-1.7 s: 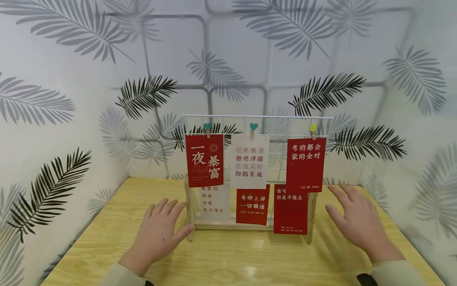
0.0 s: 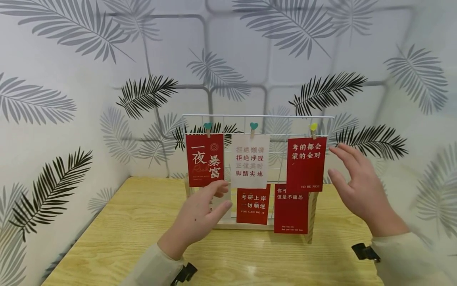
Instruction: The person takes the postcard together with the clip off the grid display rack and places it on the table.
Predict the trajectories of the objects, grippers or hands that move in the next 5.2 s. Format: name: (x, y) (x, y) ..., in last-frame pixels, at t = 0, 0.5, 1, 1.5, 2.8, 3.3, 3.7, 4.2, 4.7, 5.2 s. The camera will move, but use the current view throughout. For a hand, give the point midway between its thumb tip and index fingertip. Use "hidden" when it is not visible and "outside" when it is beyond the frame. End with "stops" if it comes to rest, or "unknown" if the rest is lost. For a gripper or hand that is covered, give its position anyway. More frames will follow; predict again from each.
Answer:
left hand: (232, 189) (244, 185) (256, 184) (270, 181) (290, 166) stops
right hand: (322, 158) (320, 149) (317, 140) (315, 132) (306, 126) (305, 127) (306, 126) (307, 129) (309, 130) (311, 127)

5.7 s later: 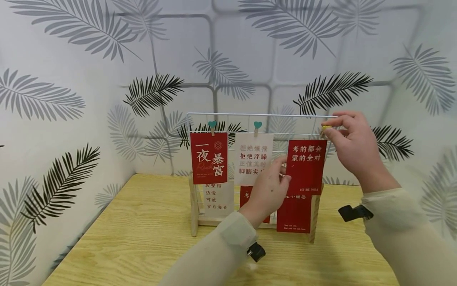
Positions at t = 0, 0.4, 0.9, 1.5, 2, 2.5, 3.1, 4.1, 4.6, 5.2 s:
red postcard reading 考的都会 蒙的全对: (305, 168) (303, 169) (301, 172) (302, 177) (300, 183) (300, 190) (301, 206) (298, 234) (297, 241) (296, 259)
yellow heart clip: (323, 131) (327, 133) (331, 136) (333, 144) (335, 153) (336, 167) (337, 188) (344, 204) (338, 218) (333, 238)
left hand: (287, 164) (285, 165) (284, 168) (283, 174) (282, 179) (282, 187) (283, 200) (282, 225) (281, 232) (280, 246)
right hand: (318, 127) (321, 129) (324, 132) (326, 141) (328, 149) (329, 161) (330, 180) (336, 196) (328, 209) (324, 226)

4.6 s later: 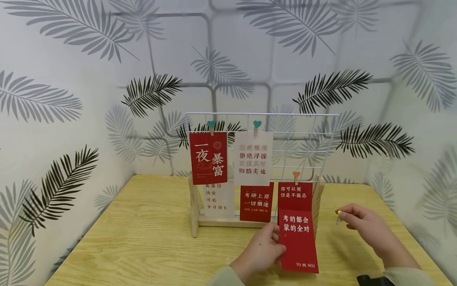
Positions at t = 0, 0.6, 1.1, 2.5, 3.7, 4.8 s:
red postcard reading 考的都会 蒙的全对: (298, 241) (297, 258) (296, 262) stops
yellow heart clip: (339, 217) (335, 237) (332, 242) stops
left hand: (282, 232) (281, 245) (278, 246) (280, 240) (278, 225) (268, 210)
right hand: (329, 208) (325, 225) (323, 229) (323, 217) (320, 206) (308, 190)

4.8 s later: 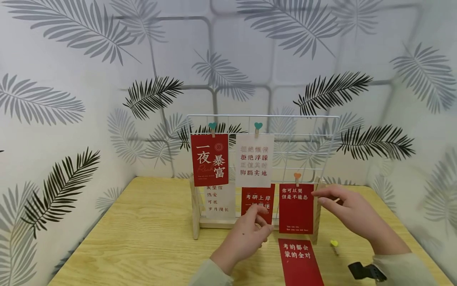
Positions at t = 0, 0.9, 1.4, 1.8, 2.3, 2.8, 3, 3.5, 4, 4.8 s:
left hand: (269, 212) (259, 196) (251, 187) (246, 178) (238, 170) (238, 163) (239, 160) (239, 155) stops
right hand: (309, 192) (296, 169) (288, 155) (285, 144) (275, 133) (263, 129) (260, 129) (259, 128) (258, 127) (257, 125)

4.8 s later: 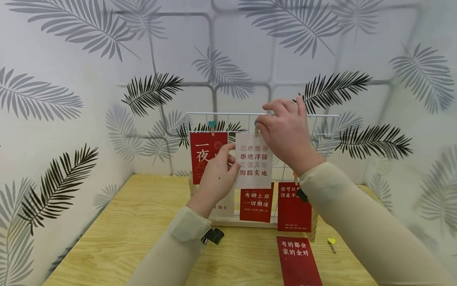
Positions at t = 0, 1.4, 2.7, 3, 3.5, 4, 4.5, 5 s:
white postcard reading 拒绝浮躁 脚踏实地: (253, 160) (253, 162) (250, 165) (250, 167) (249, 170) (247, 176) (245, 182) (246, 191)
teal heart clip: (257, 127) (258, 131) (258, 130) (257, 131) (263, 134) (267, 142) (273, 154) (280, 163)
left hand: (239, 152) (238, 153) (236, 155) (236, 156) (234, 160) (233, 166) (232, 173) (232, 181)
right hand: (257, 123) (258, 127) (259, 124) (258, 124) (263, 127) (269, 136) (275, 147) (282, 156)

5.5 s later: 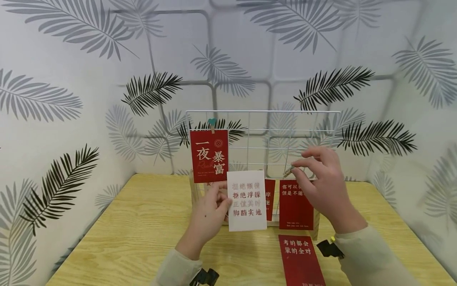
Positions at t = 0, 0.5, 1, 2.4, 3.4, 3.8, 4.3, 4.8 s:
white postcard reading 拒绝浮躁 脚踏实地: (247, 200) (246, 207) (250, 223) (255, 250) (259, 258) (261, 259) (263, 260) (265, 261)
teal heart clip: (288, 172) (307, 184) (324, 191) (329, 219) (325, 238) stops
left hand: (234, 188) (233, 194) (239, 207) (243, 230) (246, 240) (246, 241) (247, 242) (248, 238)
right hand: (290, 165) (308, 177) (321, 185) (323, 208) (317, 225) (316, 227) (316, 226) (314, 221)

